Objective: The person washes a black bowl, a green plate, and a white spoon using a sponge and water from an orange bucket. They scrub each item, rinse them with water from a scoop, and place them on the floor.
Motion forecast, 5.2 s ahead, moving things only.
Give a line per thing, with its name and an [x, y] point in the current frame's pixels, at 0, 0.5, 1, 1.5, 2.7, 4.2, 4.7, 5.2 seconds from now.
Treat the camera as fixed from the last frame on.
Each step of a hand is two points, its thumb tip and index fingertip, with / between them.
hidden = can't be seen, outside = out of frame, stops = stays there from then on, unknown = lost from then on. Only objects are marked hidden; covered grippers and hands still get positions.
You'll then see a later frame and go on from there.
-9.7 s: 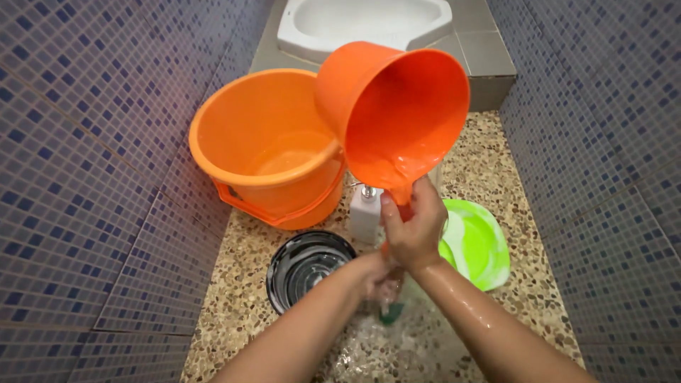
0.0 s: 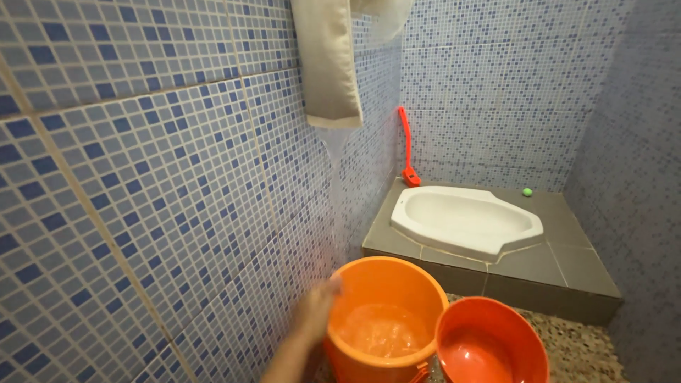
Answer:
orange water scoop: hidden [390, 298] [363, 282] [356, 277] [355, 267] [356, 263] [370, 298] [368, 273]
left hand: [334, 281]/[341, 297] [310, 230]/[331, 234] [329, 236]/[336, 243] [337, 245]/[344, 255] [333, 238]/[330, 235] [330, 229]/[329, 221] [328, 193]/[336, 183] [335, 202]/[345, 198]

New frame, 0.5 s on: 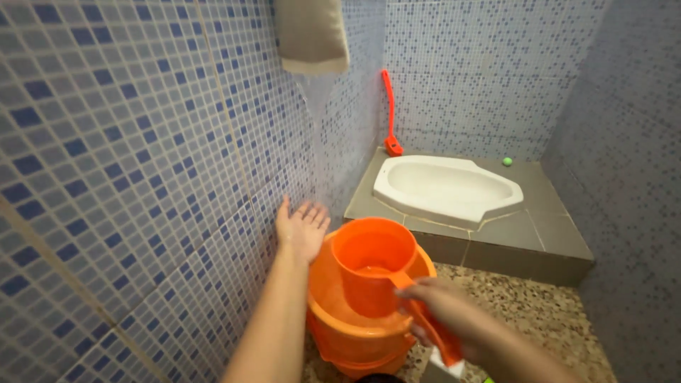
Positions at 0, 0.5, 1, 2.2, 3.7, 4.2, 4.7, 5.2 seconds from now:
orange water scoop: [376, 266] [347, 251] [339, 246] [338, 234] [338, 230] [353, 267] [351, 241] [334, 227]
left hand: [287, 197]/[310, 203] [308, 204]/[316, 212] [317, 214]/[325, 224] [313, 205]/[310, 202] [310, 195]/[308, 187] [307, 154]/[315, 144] [315, 164]/[326, 160] [310, 202]/[304, 198]
right hand: [400, 296]/[396, 300] [356, 272]/[363, 278] [347, 272]/[360, 278] [345, 264]/[355, 271] [352, 259]/[353, 270] [369, 286]/[388, 298] [366, 264]/[363, 275] [338, 264]/[347, 269]

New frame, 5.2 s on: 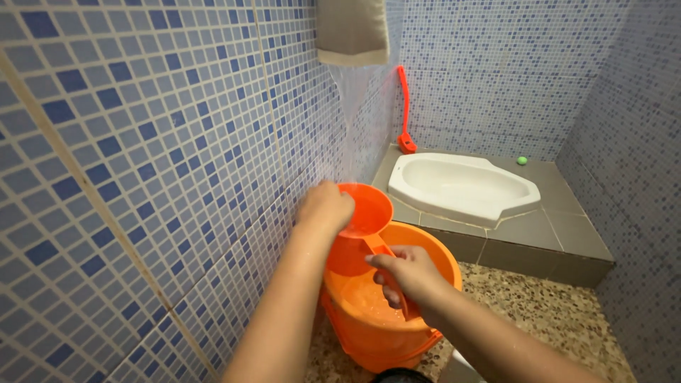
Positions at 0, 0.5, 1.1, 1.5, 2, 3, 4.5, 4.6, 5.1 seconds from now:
orange water scoop: [362, 223] [366, 216] [367, 208] [391, 195] [461, 202] [408, 254] [374, 300] [373, 299] [369, 269]
left hand: [337, 197]/[329, 193] [344, 190]/[327, 187] [347, 188]/[330, 179] [345, 200]/[323, 175] [454, 322]/[472, 353] [418, 370]/outside unknown
right hand: [368, 260]/[376, 266] [374, 254]/[372, 254] [377, 251]/[375, 250] [402, 272]/[402, 276] [449, 290]/[452, 283] [408, 337]/[421, 321] [394, 315]/[390, 315] [391, 320]/[394, 315] [388, 300]/[395, 304]

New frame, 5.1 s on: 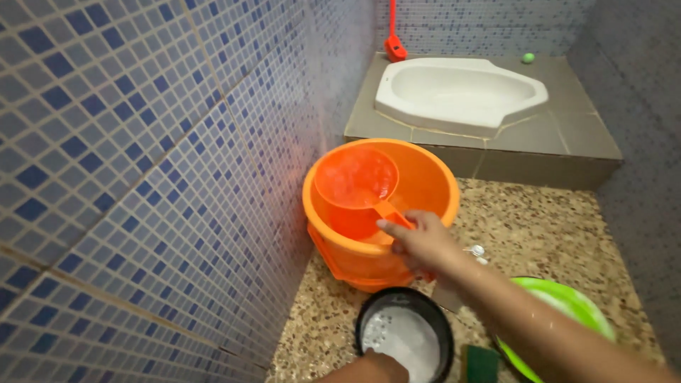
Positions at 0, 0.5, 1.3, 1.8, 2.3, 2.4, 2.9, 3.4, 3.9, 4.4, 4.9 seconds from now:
orange water scoop: [358, 191] [386, 190] [352, 196] [381, 219] [429, 231] [439, 228] [446, 242] [458, 231] [480, 190] [373, 202] [375, 216]
black bowl with silver outside: [404, 335] [404, 335] [404, 335] [409, 343] [436, 381] outside [437, 379] outside [370, 362] [396, 377] [382, 350]
green and yellow sponge: [480, 364] [480, 364] [480, 364] [480, 364] [480, 364] [480, 364] [480, 364] [480, 364] [480, 364] [480, 364] [474, 379]
left hand: outside [378, 282]/[388, 264] [367, 290]/[370, 266] outside [408, 339]/[409, 358] [414, 327]/[417, 344] [400, 292]/[393, 280] [381, 307]/[374, 321] outside/[374, 361] outside [368, 301]/[373, 308]
right hand: [380, 222]/[389, 226] [389, 273]/[393, 250] [376, 283]/[387, 258] [440, 291]/[440, 268] [510, 314]/[511, 280] [522, 313]/[520, 279] [550, 323]/[547, 292] [580, 316]/[574, 289] [561, 283]/[566, 249] [409, 219]/[427, 209] [486, 349]/[498, 348]

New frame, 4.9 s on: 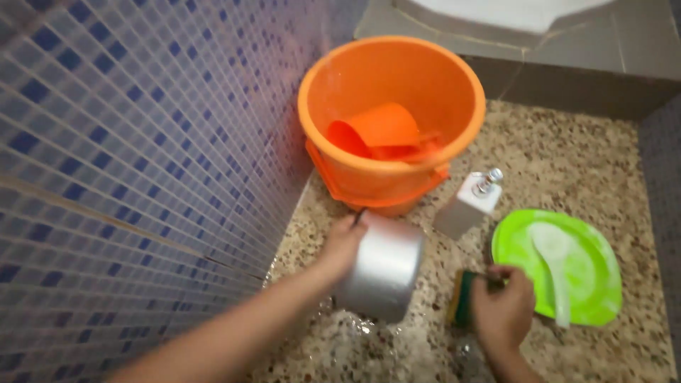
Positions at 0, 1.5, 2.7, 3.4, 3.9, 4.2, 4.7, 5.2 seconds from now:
black bowl with silver outside: [378, 266] [395, 294] [443, 308] [382, 260] [395, 294] [383, 302] [371, 308] [345, 302]
green and yellow sponge: [468, 299] [447, 243] [483, 246] [448, 290] [461, 269] [420, 262] [410, 278] [462, 301]
left hand: [367, 220]/[372, 228] [409, 209]/[417, 231] [411, 231]/[415, 260] [327, 260]/[344, 269] [335, 261]/[354, 272] [333, 263]/[350, 273] [336, 250]/[348, 275] [382, 314]/[361, 266]
right hand: [483, 273]/[496, 272] [417, 255]/[418, 215] [478, 244]/[468, 235] [407, 311]/[438, 268] [457, 268]/[448, 244] [414, 266]/[406, 227] [406, 280]/[399, 244] [461, 283]/[464, 276]

